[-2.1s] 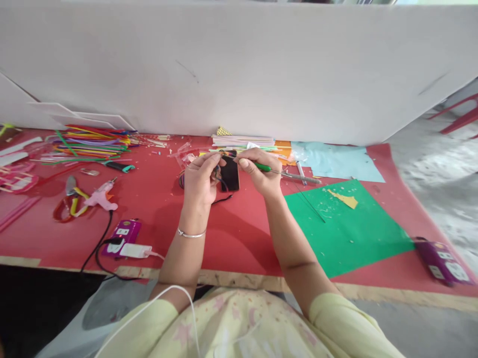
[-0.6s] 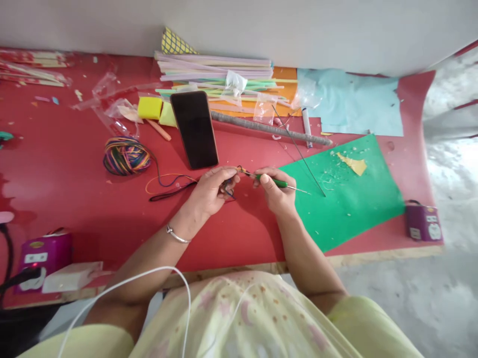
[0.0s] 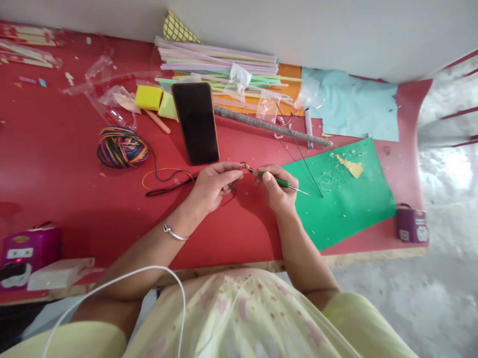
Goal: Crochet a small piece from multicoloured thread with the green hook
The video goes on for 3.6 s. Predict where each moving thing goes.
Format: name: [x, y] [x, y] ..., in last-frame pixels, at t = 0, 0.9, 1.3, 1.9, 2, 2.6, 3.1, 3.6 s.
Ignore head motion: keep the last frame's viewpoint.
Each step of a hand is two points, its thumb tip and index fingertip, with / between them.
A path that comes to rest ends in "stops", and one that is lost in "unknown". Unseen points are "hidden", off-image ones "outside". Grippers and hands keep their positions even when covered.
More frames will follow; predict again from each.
right hand: [262, 174]/[258, 172] [263, 174]/[259, 175] [258, 179]/[255, 174] [251, 183]/[251, 175] [251, 183]/[251, 175] [253, 183]/[252, 176] [258, 177]/[254, 173] [260, 176]/[255, 173]

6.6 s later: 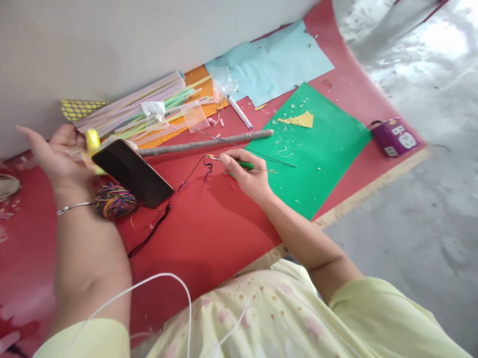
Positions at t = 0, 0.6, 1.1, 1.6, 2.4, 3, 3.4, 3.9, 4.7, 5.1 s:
green crochet hook: [245, 165] [276, 152] [277, 152] [282, 159] [281, 148] [277, 154] [270, 155] stops
small multicoloured crochet piece: [208, 164] [240, 149] [237, 148] [245, 158] [233, 145] [237, 157] stops
black smartphone: hidden [194, 163] [206, 165] [208, 151] [206, 133] stops
bright yellow block: hidden [144, 110] [156, 111] stops
thin dark wire rod: [261, 155] [291, 148] stops
right hand: [221, 158]/[220, 162] [258, 144]/[255, 148] [259, 141]/[254, 148] [266, 151]/[253, 155] [257, 139]/[250, 144] [255, 144]/[250, 150] [251, 146]/[245, 147] [249, 154]/[242, 153] [247, 150]/[244, 151] [245, 150]/[243, 150]

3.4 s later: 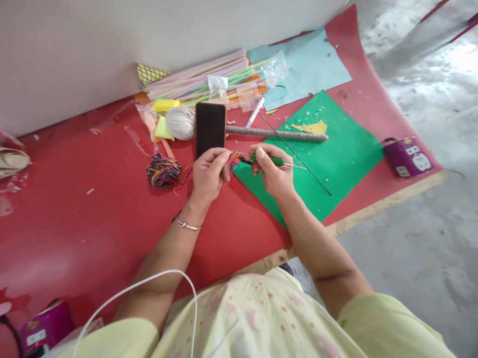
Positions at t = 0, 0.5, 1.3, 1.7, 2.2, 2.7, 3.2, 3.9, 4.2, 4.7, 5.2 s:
left hand: [230, 150]/[230, 156] [235, 160]/[230, 158] [237, 160]/[233, 158] [236, 159]/[232, 158] [234, 159]/[230, 158] [235, 156]/[231, 162] [237, 164]/[235, 163] [237, 165]/[235, 162] [237, 164]/[235, 162] [236, 163]/[238, 164] [237, 162]/[242, 158]

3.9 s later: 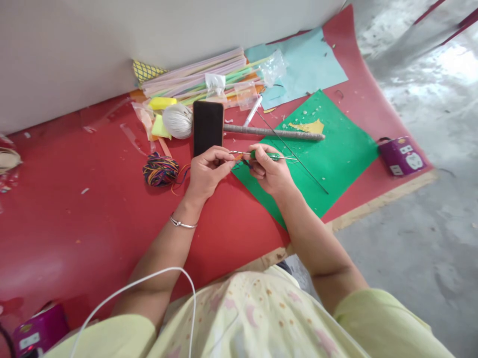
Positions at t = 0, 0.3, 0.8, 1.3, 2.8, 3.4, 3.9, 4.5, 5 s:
left hand: [235, 164]/[233, 161] [235, 163]/[233, 161] [234, 161]/[236, 162] [235, 161]/[240, 157] [234, 163]/[231, 149] [228, 160]/[227, 148] stops
right hand: [256, 148]/[249, 150] [256, 147]/[249, 150] [258, 146]/[251, 149] [261, 145]/[252, 148] [257, 149]/[250, 152] [253, 152]/[249, 154] [250, 153]/[248, 154] [252, 152]/[248, 154] [245, 158]/[244, 158]

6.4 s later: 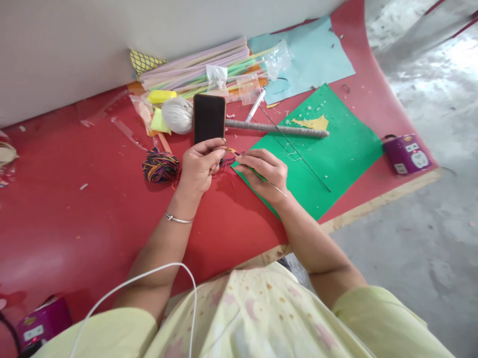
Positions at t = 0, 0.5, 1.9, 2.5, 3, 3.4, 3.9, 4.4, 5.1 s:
green crochet hook: [260, 176] [260, 176] [265, 159] [266, 162] [264, 165] [264, 166] [268, 166] [269, 159] [270, 159]
right hand: [239, 170]/[233, 162] [238, 170]/[232, 163] [245, 153]/[241, 151] [241, 158]/[240, 155] [239, 160]/[237, 157] [239, 162]/[237, 156] [242, 160]/[239, 158] [249, 149]/[247, 147] [250, 149]/[247, 150]

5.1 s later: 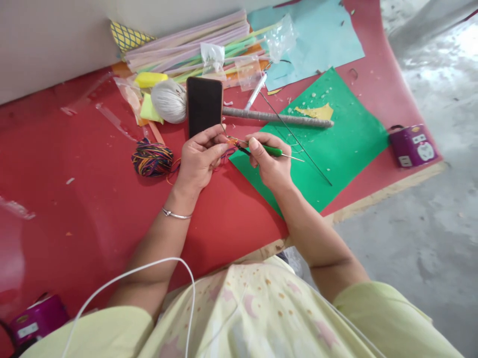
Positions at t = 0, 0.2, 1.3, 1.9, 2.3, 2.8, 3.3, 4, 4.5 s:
green crochet hook: [272, 150] [273, 150] [271, 156] [266, 161] [257, 172] stops
right hand: [249, 139]/[246, 141] [250, 140]/[246, 140] [243, 154]/[241, 152] [239, 160]/[236, 152] [236, 163]/[231, 157] [237, 166]/[228, 159] [236, 163]/[229, 155] stops

